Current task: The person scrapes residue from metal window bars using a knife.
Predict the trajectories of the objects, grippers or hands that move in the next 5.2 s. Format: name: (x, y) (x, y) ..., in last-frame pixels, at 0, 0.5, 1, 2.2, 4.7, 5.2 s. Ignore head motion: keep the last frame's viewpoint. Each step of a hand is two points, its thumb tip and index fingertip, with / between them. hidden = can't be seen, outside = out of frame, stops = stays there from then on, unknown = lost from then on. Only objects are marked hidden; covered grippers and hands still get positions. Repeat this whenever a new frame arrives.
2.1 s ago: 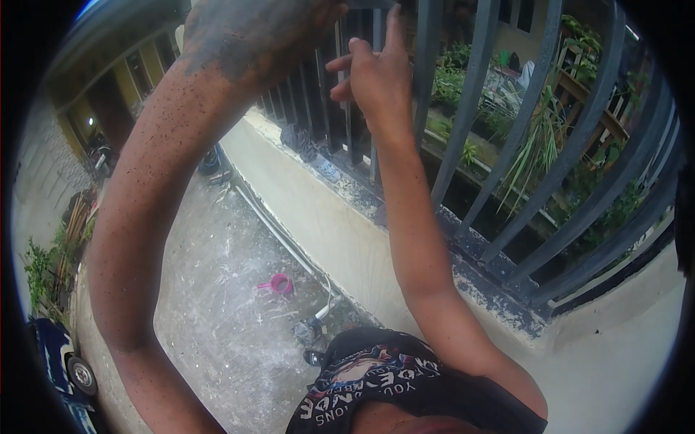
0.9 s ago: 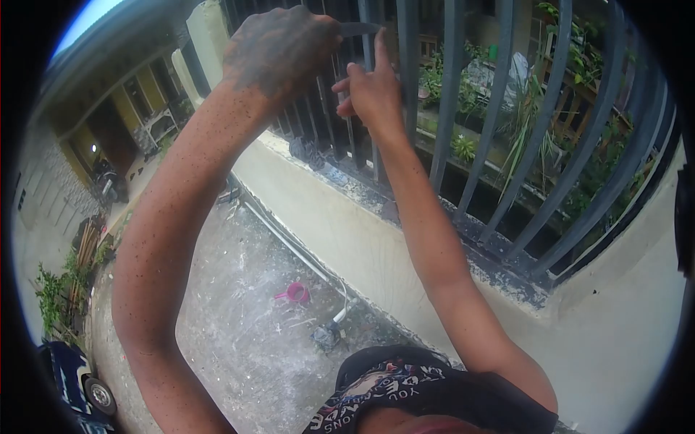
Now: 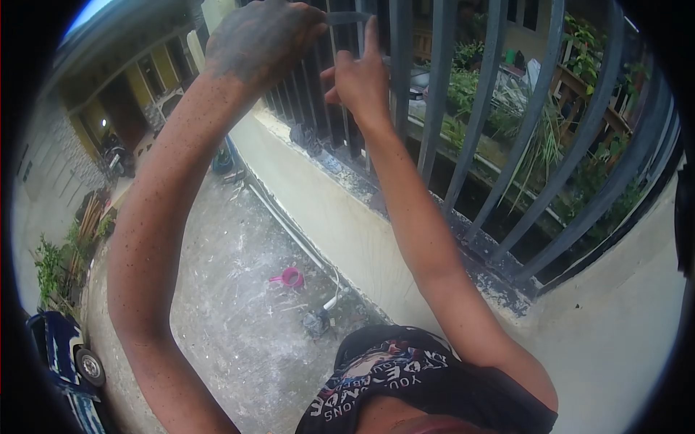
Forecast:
left hand: (321, 28)/(315, 16) (325, 27)/(321, 15) (323, 28)/(318, 14) outside outside unknown
right hand: (341, 54)/(375, 26) (346, 44)/(379, 18) (347, 51)/(377, 22) outside outside unknown

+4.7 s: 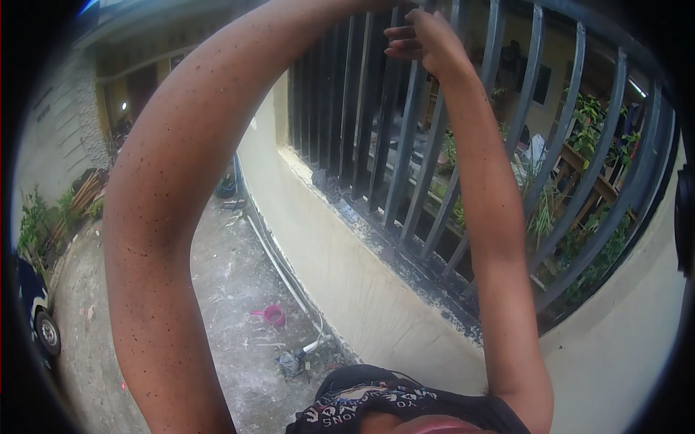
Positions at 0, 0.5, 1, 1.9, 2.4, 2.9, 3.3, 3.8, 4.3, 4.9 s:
knife with a metal blade: hidden hidden hidden hidden hidden hidden (413, 12) (406, 42) (407, 41) (405, 34)

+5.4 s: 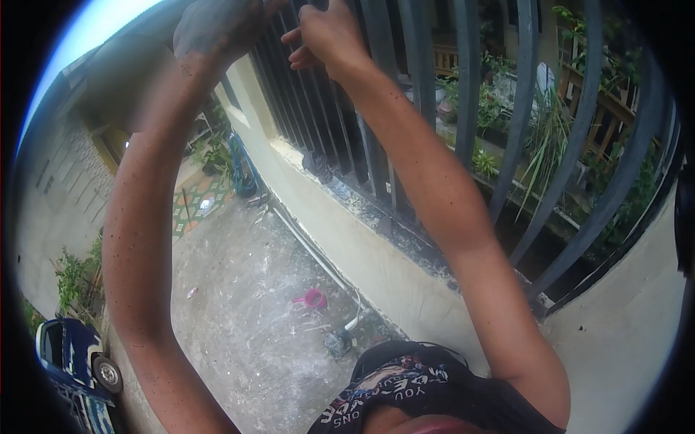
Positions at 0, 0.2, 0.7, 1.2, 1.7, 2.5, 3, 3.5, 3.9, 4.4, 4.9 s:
knife with a metal blade: hidden hidden hidden hidden hidden outside (309, 13) (307, 13) (306, 17) (308, 28) hidden
left hand: outside (280, 4)/(269, 3) outside (279, 1)/outside outside (280, 4)/(270, 2) (296, 24)/(287, 14) (295, 28)/(287, 16) (293, 31)/(282, 17) (295, 42)/(285, 32) (290, 19)/(279, 17)
right hand: (308, 10)/outside (309, 16)/outside (309, 9)/outside (312, 14)/outside (311, 1)/outside (313, 17)/outside (317, 45)/(352, 14) (324, 42)/(350, 12) (321, 49)/(350, 11) (323, 55)/(348, 20) (317, 33)/(345, 2)

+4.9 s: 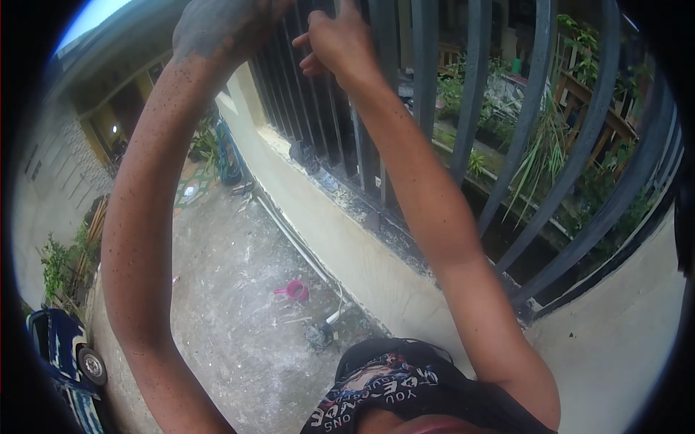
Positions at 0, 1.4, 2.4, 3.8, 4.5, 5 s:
knife with a metal blade: hidden outside (314, 44) (317, 28) stops
left hand: outside outside (303, 60)/(293, 46) (306, 41)/(295, 28) stops
right hand: (318, 16)/outside (313, 18)/outside (322, 79)/(359, 42) (329, 57)/(358, 24) (323, 57)/(351, 24) (325, 59)/(361, 13)

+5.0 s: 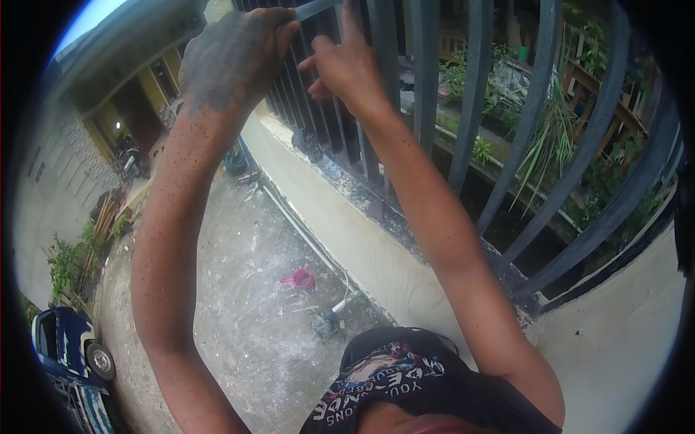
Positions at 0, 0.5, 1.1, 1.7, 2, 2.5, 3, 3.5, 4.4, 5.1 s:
knife with a metal blade: (307, 10) outside outside (297, 2) outside (320, 43) (318, 44) (315, 38) (327, 41) (324, 35)
left hand: (296, 23)/(284, 11) (287, 15)/(277, 4) (284, 13)/(276, 1) (283, 13)/(274, 4) (288, 11)/outside (305, 66)/(299, 50) (305, 66)/(299, 49) (299, 60)/(294, 45) (313, 57)/(305, 44) (308, 54)/(301, 44)
right hand: (321, 44)/outside (315, 24)/outside (315, 27)/outside (315, 27)/outside (315, 28)/outside (324, 76)/(366, 43) (321, 77)/(362, 39) (325, 71)/(359, 37) (328, 72)/(366, 41) (327, 65)/(365, 31)

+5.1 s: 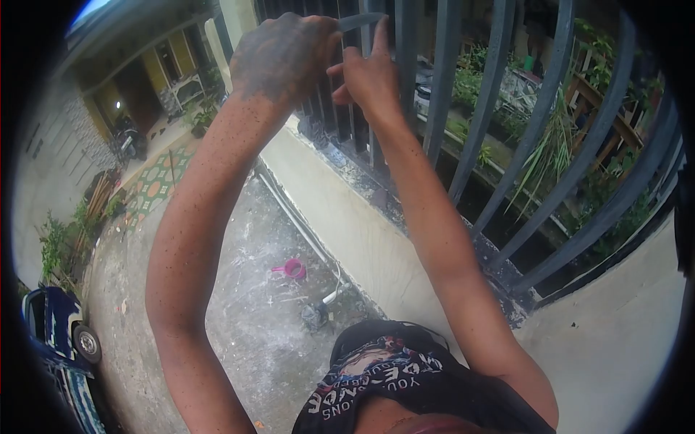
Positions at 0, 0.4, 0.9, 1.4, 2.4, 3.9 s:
knife with a metal blade: (351, 23) (350, 25) (350, 44) (353, 41) (351, 7) outside
left hand: (336, 38)/(328, 29) (337, 38)/(327, 28) (339, 55)/(329, 43) (341, 55)/(330, 43) (342, 16)/(329, 5) outside
right hand: (350, 51)/(388, 24) (350, 57)/(388, 29) (346, 73)/(387, 46) (348, 69)/(388, 46) (350, 41)/(390, 15) (349, 16)/outside

